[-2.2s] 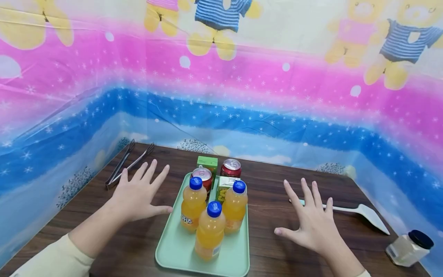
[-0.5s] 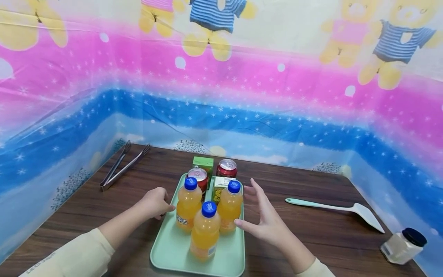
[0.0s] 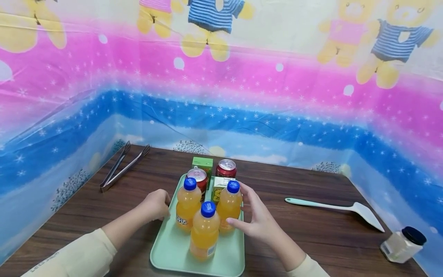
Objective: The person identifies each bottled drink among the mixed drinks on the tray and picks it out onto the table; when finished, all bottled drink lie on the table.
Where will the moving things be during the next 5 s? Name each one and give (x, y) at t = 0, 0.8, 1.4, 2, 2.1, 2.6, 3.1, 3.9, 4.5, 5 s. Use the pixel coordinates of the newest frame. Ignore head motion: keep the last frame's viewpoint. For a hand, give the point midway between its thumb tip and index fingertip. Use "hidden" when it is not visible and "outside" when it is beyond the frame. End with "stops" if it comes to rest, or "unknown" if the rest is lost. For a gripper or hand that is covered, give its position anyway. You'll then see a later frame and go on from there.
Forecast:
orange soda bottle with blue cap: (229, 207) (229, 207) (229, 207) (234, 203) (237, 200) (254, 189) (261, 189) (263, 186) stops
right hand: (229, 196) (224, 195) (225, 194) (231, 190) (234, 188) (250, 178) (258, 177) (260, 174) (264, 172) (263, 171)

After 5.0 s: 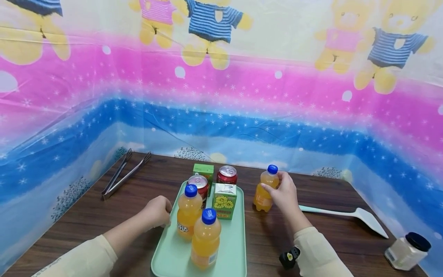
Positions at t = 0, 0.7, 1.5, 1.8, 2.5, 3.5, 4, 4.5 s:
right hand: (264, 177) (263, 178) (268, 177) (273, 179) (272, 184) (246, 193) (232, 202) (221, 208)

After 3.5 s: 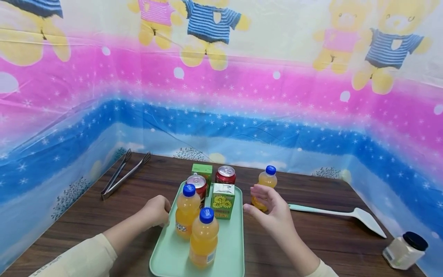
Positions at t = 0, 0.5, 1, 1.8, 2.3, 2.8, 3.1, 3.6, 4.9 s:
orange soda bottle with blue cap: (204, 239) (204, 239) (204, 239) (204, 239) (205, 238) (205, 238) (205, 239) (207, 235) (241, 214)
right hand: (244, 193) (230, 201) (219, 208) (205, 216) (201, 219) (199, 221) (199, 221) (202, 218) (237, 201)

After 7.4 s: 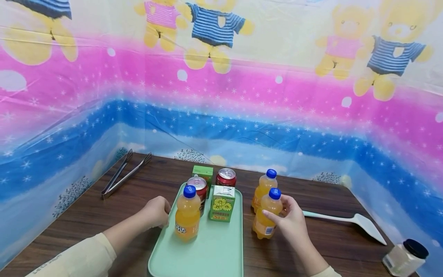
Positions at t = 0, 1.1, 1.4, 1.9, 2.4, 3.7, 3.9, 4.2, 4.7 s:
right hand: (263, 199) (264, 200) (266, 200) (270, 204) (271, 211) (251, 218) (247, 216) (241, 214) (234, 210)

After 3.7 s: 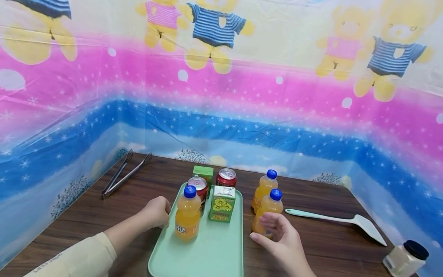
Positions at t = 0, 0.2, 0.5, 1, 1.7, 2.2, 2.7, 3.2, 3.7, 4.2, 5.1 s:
right hand: (252, 219) (248, 217) (242, 214) (234, 210) (224, 204) (215, 202) (205, 202) (197, 201) (191, 198) (186, 198) (184, 199)

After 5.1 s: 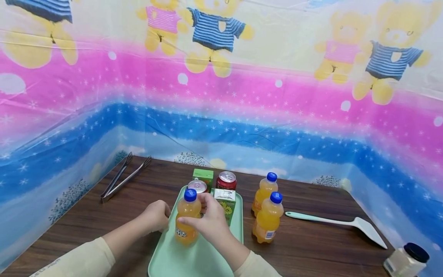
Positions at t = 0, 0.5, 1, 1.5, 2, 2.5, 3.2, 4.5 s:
orange soda bottle with blue cap: (188, 218) (189, 218) (191, 220) (193, 222) (196, 225) (201, 227) (209, 233) (228, 237)
right hand: (185, 203) (186, 202) (188, 203) (189, 205) (193, 207) (198, 209) (207, 214) (226, 217)

